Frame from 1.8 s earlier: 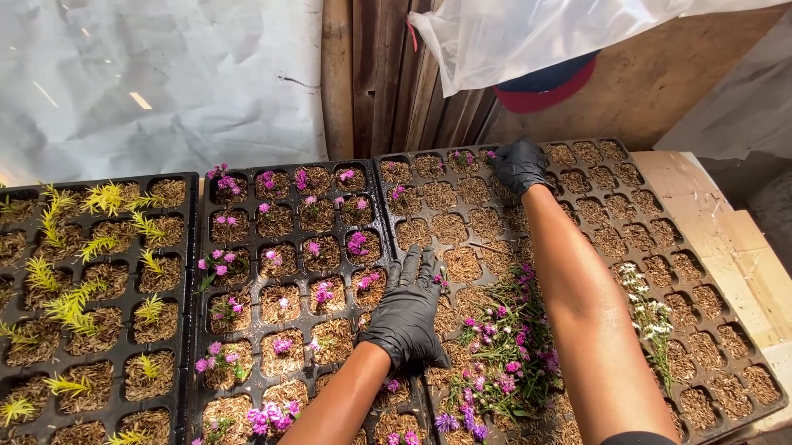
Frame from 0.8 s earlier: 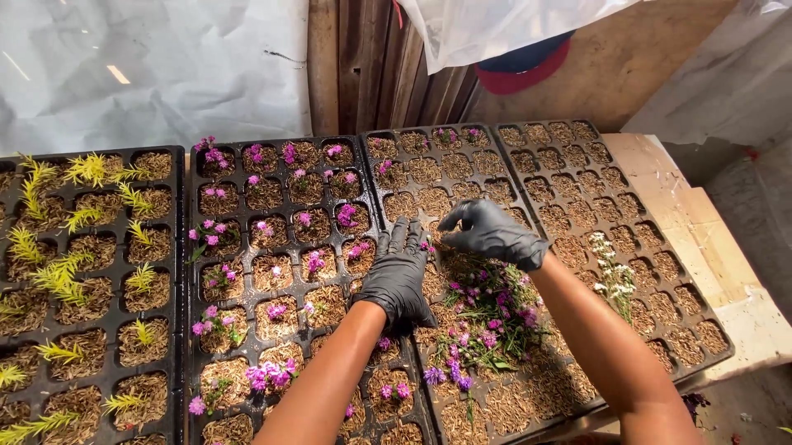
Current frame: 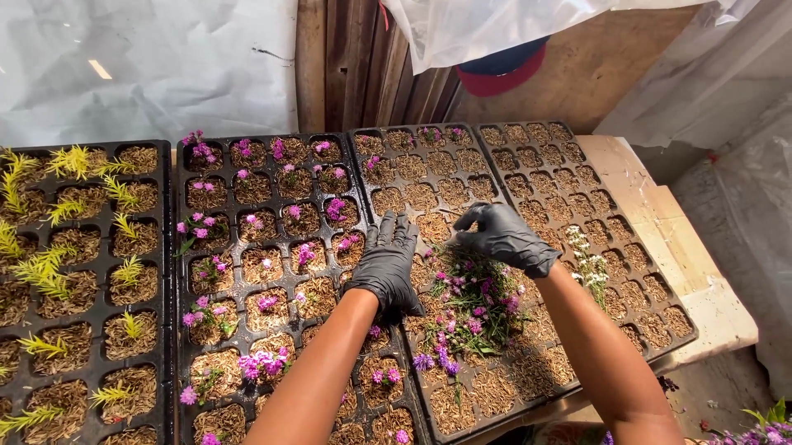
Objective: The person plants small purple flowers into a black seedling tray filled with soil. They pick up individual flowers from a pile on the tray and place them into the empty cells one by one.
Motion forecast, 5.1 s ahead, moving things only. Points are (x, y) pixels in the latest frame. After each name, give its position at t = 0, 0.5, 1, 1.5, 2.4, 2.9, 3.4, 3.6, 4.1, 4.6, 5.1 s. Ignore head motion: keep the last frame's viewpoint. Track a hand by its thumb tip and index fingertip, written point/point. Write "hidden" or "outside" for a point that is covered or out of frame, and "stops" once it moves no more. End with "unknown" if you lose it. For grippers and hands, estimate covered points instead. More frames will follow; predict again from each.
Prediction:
thin wooden stick: (443, 213) (453, 212) (477, 218) (441, 148) (425, 141) (422, 149) hidden hidden hidden (427, 145) (492, 201)
right hand: (457, 237)/(454, 231) (471, 224)/(467, 213) (468, 224)/(466, 218) (436, 153)/(431, 152) (420, 151)/(414, 150) (417, 165)/(411, 159) (422, 172)/(419, 174) (412, 169)/(409, 170) (412, 169)/(411, 172) (420, 161)/(416, 161) (481, 176)/(476, 171)

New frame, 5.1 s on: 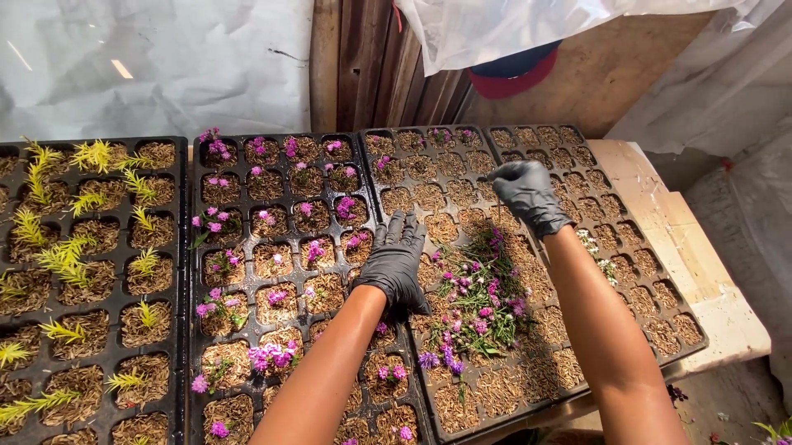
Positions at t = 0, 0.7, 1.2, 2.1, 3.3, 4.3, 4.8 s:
small purple flower: (437, 256) (433, 257) (449, 209) (424, 162) (421, 156) (417, 166) (418, 169)
right hand: (488, 177)/(484, 172) (446, 256)/(436, 252) (452, 220)/(446, 213) (423, 170)/(424, 164) (424, 163)/(422, 160) (432, 171)/(423, 166) (433, 173)/(420, 168)

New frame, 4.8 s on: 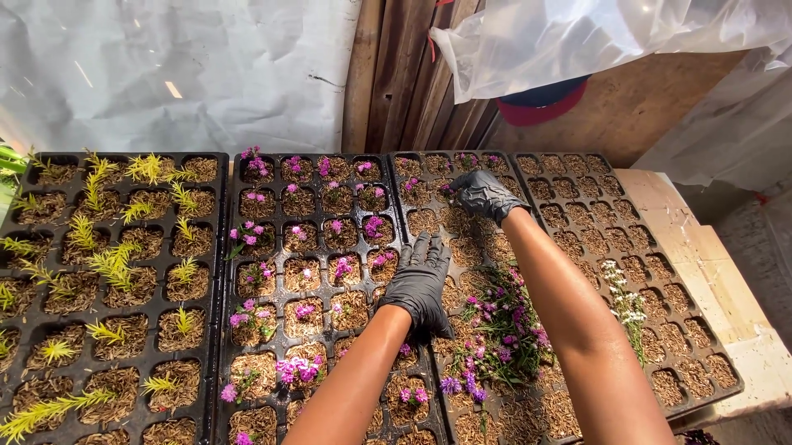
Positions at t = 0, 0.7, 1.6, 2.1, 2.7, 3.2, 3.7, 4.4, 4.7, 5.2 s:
right hand: (460, 194)/(447, 189) (445, 196)/(447, 190) (446, 189)/(448, 188) (464, 193)/(460, 188) (455, 196)/(450, 189) (448, 195)/(445, 190) (447, 194)/(443, 177) (445, 196)/(441, 191) (459, 192)/(449, 183) (438, 192)/(441, 182)

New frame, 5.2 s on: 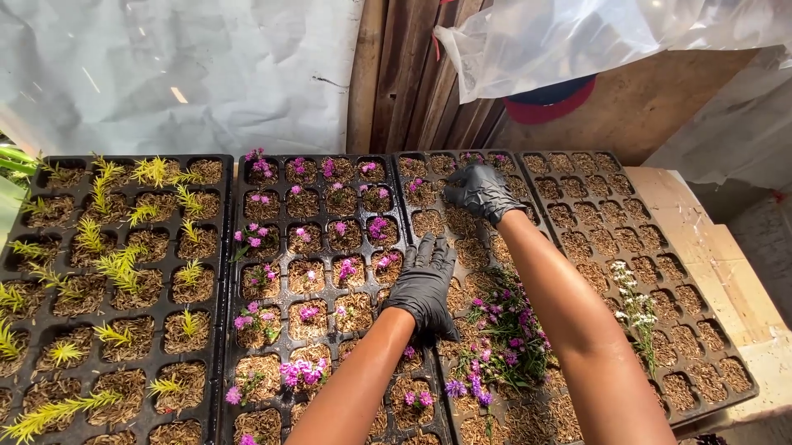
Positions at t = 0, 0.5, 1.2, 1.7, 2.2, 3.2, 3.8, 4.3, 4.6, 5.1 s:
thin wooden stick: hidden hidden (521, 241) (521, 241) (521, 241) (540, 229) (523, 215) (498, 170) (489, 174) hidden
right hand: (442, 192)/(445, 182) (458, 189)/(444, 188) (563, 240)/(553, 225) (555, 298)/(549, 280) (540, 276)/(539, 278) (548, 238)/(546, 235) (522, 217)/(521, 205) (491, 174)/(488, 167) (485, 175)/(480, 174) (487, 180)/(483, 177)

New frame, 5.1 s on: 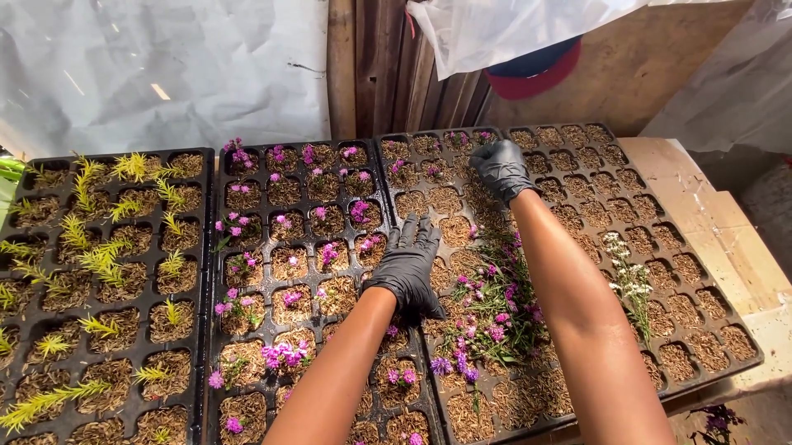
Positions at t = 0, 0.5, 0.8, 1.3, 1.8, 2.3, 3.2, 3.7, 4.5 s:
thin wooden stick: hidden hidden hidden (503, 190) (505, 207) (478, 213) stops
small purple flower: (473, 231) (473, 231) (473, 231) (473, 231) (473, 231) (473, 231) (501, 193) (494, 156) (457, 150)
right hand: (473, 159)/(470, 158) (468, 159)/(466, 161) (473, 160)/(469, 163) (502, 182)/(502, 184) (504, 207)/(502, 207) (492, 238)/(491, 234) (500, 214)/(501, 210) (486, 174)/(484, 172) (466, 171)/(470, 160)

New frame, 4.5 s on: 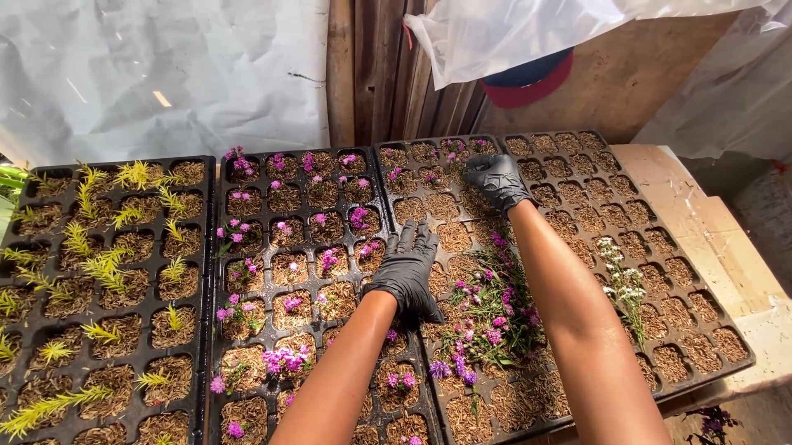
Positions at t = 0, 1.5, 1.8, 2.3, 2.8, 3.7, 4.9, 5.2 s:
thin wooden stick: (471, 219) (471, 219) (471, 219) (471, 219) (471, 219) (481, 218) (520, 176) hidden
small purple flower: (453, 157) (464, 163) stops
right hand: (462, 178)/(466, 167) (458, 171)/(461, 173) (458, 173)/(461, 172) (463, 174)/(467, 171) (518, 225)/(503, 215) (496, 221)/(494, 216) (526, 175)/(524, 171) (517, 167)/(516, 169)

